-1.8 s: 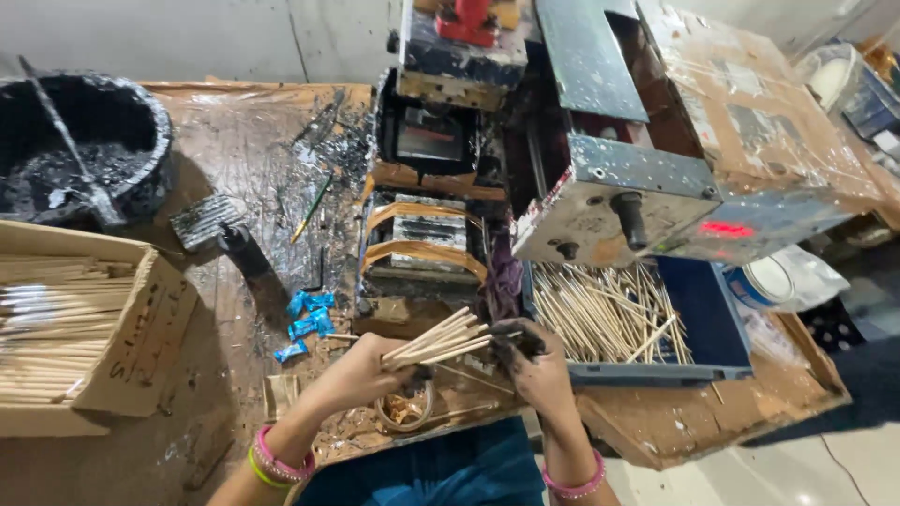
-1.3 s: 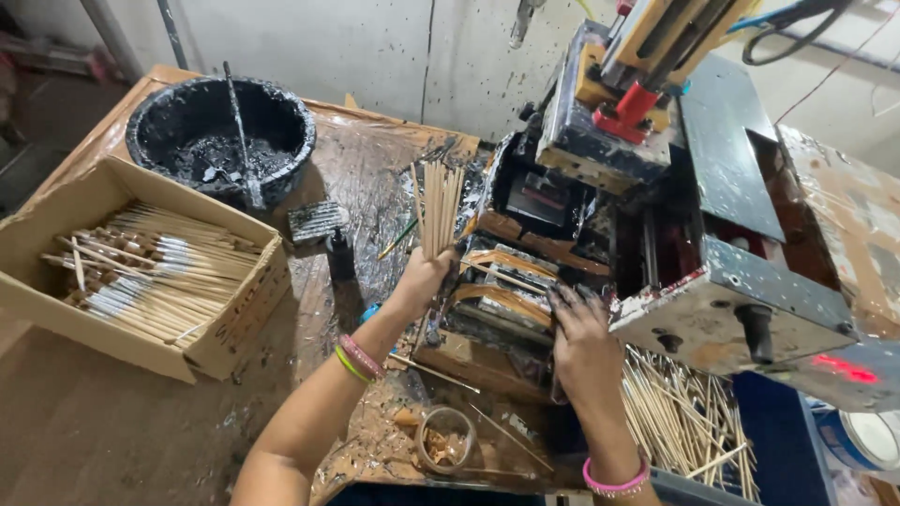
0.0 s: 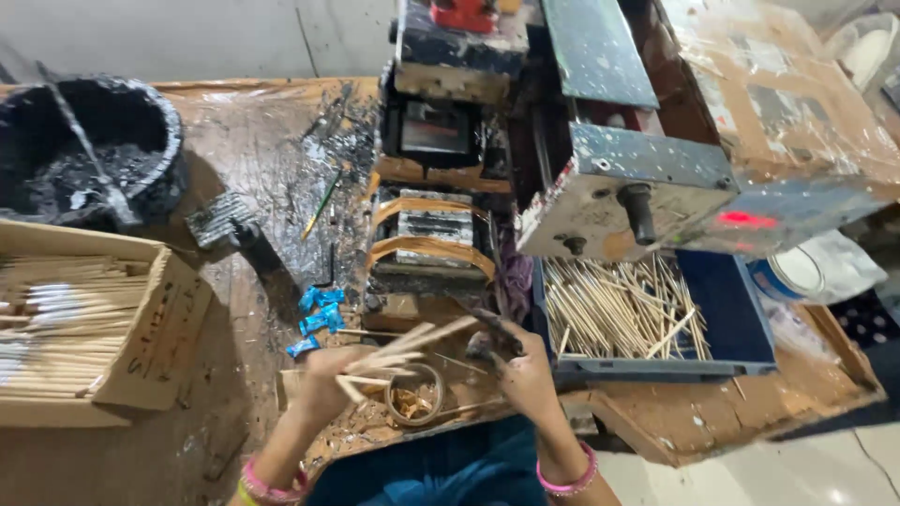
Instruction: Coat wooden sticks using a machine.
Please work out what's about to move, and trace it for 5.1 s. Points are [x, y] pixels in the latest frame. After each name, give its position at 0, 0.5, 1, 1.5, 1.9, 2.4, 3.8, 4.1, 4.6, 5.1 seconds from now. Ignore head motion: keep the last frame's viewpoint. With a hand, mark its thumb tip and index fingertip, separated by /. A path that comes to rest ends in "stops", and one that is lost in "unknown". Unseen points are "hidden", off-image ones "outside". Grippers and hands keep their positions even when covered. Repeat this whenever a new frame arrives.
bundle of wooden sticks: [387, 356] [325, 162] [325, 169] [275, 305] [356, 260] [335, 168] [316, 186] [318, 177] [336, 243] [353, 308]
wooden stick: [429, 337] [410, 219] [392, 214] hidden hidden hidden hidden hidden hidden hidden
wooden stick: hidden hidden hidden [331, 273] [430, 300] [424, 218] hidden hidden hidden hidden
wooden stick: hidden hidden hidden hidden hidden hidden [411, 240] [418, 218] hidden hidden
left hand: [366, 364]/[367, 358] [345, 213]/[353, 222] [359, 211]/[364, 218] [310, 324]/[322, 314] [352, 301]/[348, 313] [362, 216]/[363, 222] [340, 237]/[343, 250] [349, 213]/[355, 223] [328, 213]/[336, 225] [346, 342]/[338, 356]
right hand: [486, 343]/[481, 326] [477, 253]/[458, 224] [484, 249]/[480, 235] [588, 336]/[595, 317] [506, 307]/[495, 290] [492, 253]/[477, 224] [485, 279]/[464, 250] [488, 250]/[472, 227] [506, 256]/[504, 231] [553, 351]/[558, 322]

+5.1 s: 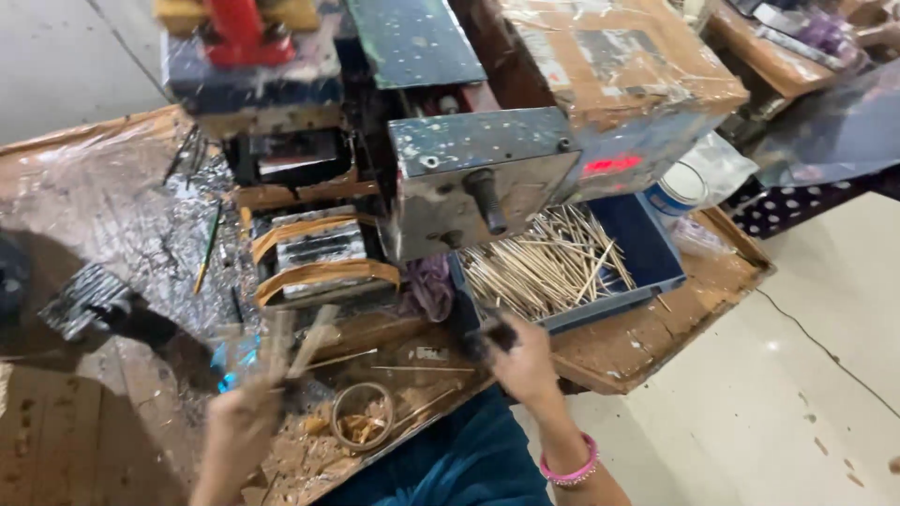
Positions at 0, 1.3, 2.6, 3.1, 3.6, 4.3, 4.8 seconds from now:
bundle of wooden sticks: [270, 358] [190, 220] [191, 210] [194, 217] [111, 379] [204, 204] hidden
wooden stick: [312, 342] [304, 237] hidden hidden hidden hidden hidden
wooden stick: hidden hidden hidden hidden [161, 332] [316, 237] hidden
left hand: [272, 396]/[268, 413] [230, 249]/[247, 261] [240, 247]/[249, 252] [243, 246]/[248, 264] [175, 381]/[194, 380] [243, 253]/[250, 265] unknown
right hand: [478, 340]/[475, 310] [369, 244]/[358, 236] [376, 254]/[347, 229] [383, 250]/[365, 232] [522, 296]/[527, 280] [386, 254]/[360, 233] [398, 272]/[407, 228]

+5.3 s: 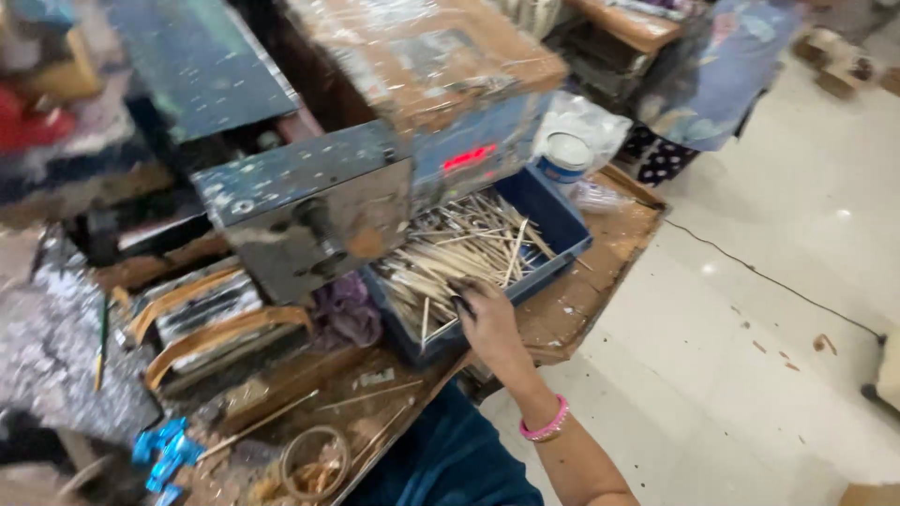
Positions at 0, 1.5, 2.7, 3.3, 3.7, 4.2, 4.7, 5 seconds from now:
bundle of wooden sticks: hidden [75, 384] [77, 306] [89, 324] [172, 434] [61, 308] [81, 282] [68, 322]
wooden stick: hidden hidden [202, 295] [198, 324] hidden hidden hidden hidden
wooden stick: hidden hidden hidden hidden [211, 385] [176, 324] [162, 314] [192, 300]
left hand: [176, 502]/[183, 485] [105, 414]/[72, 385] [127, 316]/[144, 335] [78, 367]/[115, 336] [185, 440]/[201, 428] [109, 343]/[131, 362] [137, 310]/[152, 330] [106, 337]/[145, 339]
right hand: [457, 302]/[456, 289] [302, 326]/[281, 309] [287, 294]/[255, 276] [301, 318]/[272, 300] [372, 349]/[367, 319] [271, 311]/[225, 301] [275, 289]/[257, 280] [275, 304]/[264, 298]

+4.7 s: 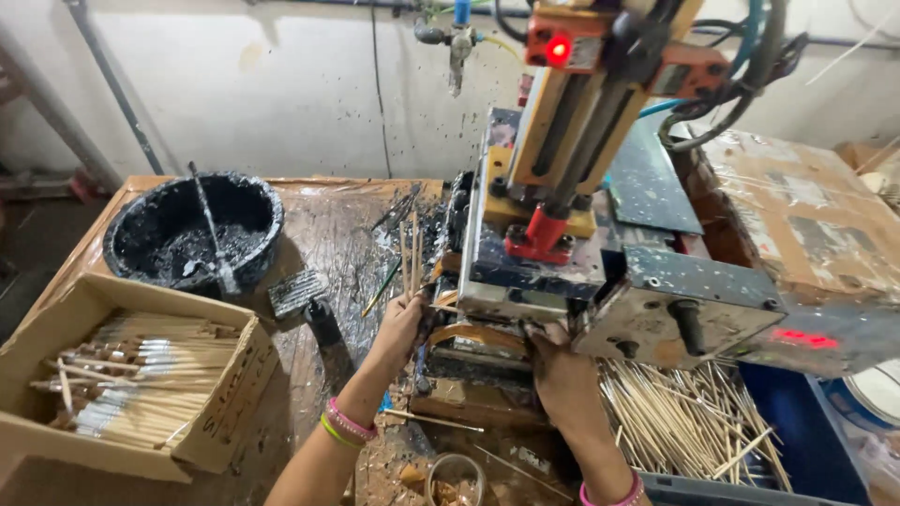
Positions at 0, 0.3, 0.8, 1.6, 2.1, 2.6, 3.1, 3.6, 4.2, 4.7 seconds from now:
bundle of wooden sticks: [411, 257] [392, 279] [484, 420] [413, 266] [375, 313] [489, 417] [416, 268] [413, 276] [489, 407] [468, 315]
wooden stick: [447, 309] [473, 313] hidden hidden hidden hidden hidden hidden hidden hidden
wooden stick: hidden hidden [507, 436] [490, 314] [492, 340] hidden hidden hidden hidden hidden
wooden stick: hidden hidden hidden hidden hidden [517, 436] [488, 317] [470, 308] hidden hidden
left hand: [423, 294]/[423, 312] [402, 301]/[417, 316] [461, 449]/[474, 447] [429, 292]/[428, 312] [383, 322]/[390, 310] [460, 445]/[465, 444] [431, 298]/[432, 313] [427, 291]/[426, 311] [452, 427]/[465, 423] [411, 305]/[417, 321]
right hand: [542, 345]/[531, 329] [537, 357]/[532, 347] [581, 461]/[583, 433] [555, 350]/[544, 321] [571, 389]/[568, 366] [569, 442]/[564, 424] [554, 351]/[537, 320] [554, 336]/[547, 325] [615, 460]/[623, 435] [545, 357]/[519, 325]

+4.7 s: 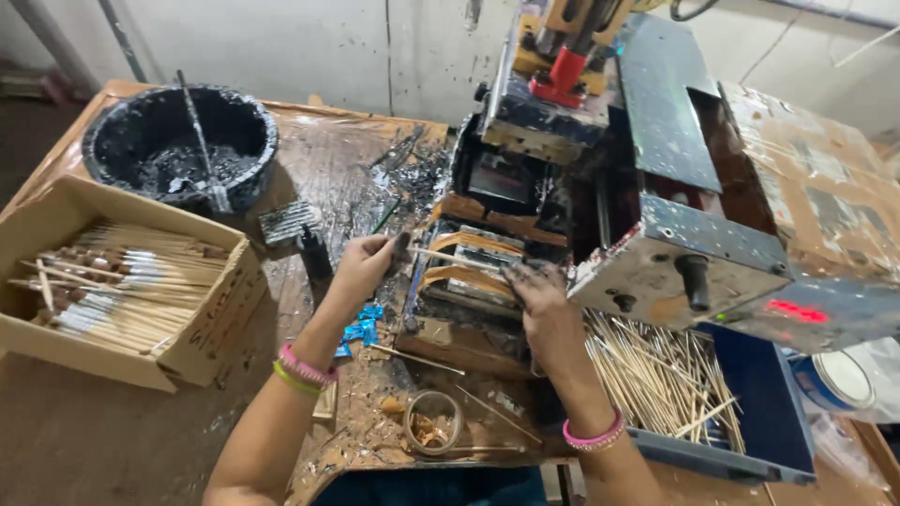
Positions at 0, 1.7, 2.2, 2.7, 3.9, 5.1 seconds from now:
thick bundle of wooden sticks: hidden [203, 242] [200, 232] [292, 364] [384, 190] [433, 328]
left hand: [399, 246]/[403, 264] [197, 238]/[196, 237] [153, 284]/[154, 268] [303, 396]/[302, 375] [405, 232]/[410, 226] [412, 354]/[426, 337]

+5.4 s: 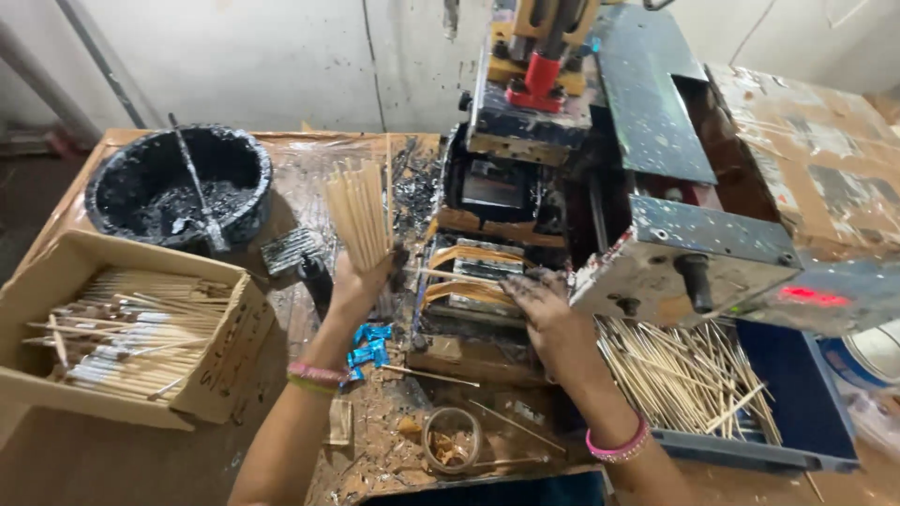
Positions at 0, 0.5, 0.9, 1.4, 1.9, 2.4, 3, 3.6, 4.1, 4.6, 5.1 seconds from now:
thick bundle of wooden sticks: [360, 218] [378, 216] [322, 296] [410, 393] [367, 205] [364, 220] [339, 344] [363, 217] [369, 220] [304, 301] [413, 304]
wooden stick: [461, 277] [469, 267] [489, 300] hidden hidden hidden hidden hidden hidden hidden hidden
wooden stick: hidden hidden hidden [474, 385] [460, 261] [430, 267] hidden hidden hidden hidden hidden
wooden stick: hidden hidden hidden hidden hidden hidden [419, 337] [461, 273] [437, 263] hidden hidden
left hand: [389, 262]/[392, 263] [404, 253]/[411, 248] [345, 319]/[339, 318] [392, 397]/[396, 394] [396, 251]/[399, 250] [391, 256]/[397, 263] [375, 374]/[374, 370] [393, 262]/[395, 266] [401, 260]/[401, 257] [344, 339]/[341, 325] [415, 347]/[428, 337]
right hand: [531, 319]/[508, 284] [542, 305]/[526, 279] [563, 332]/[555, 311] [545, 385]/[544, 360] [526, 295]/[509, 267] [526, 301]/[522, 283] [637, 398]/[645, 375] [526, 313]/[507, 283] [537, 301]/[532, 283] [637, 373]/[642, 354] [562, 375]/[552, 362]

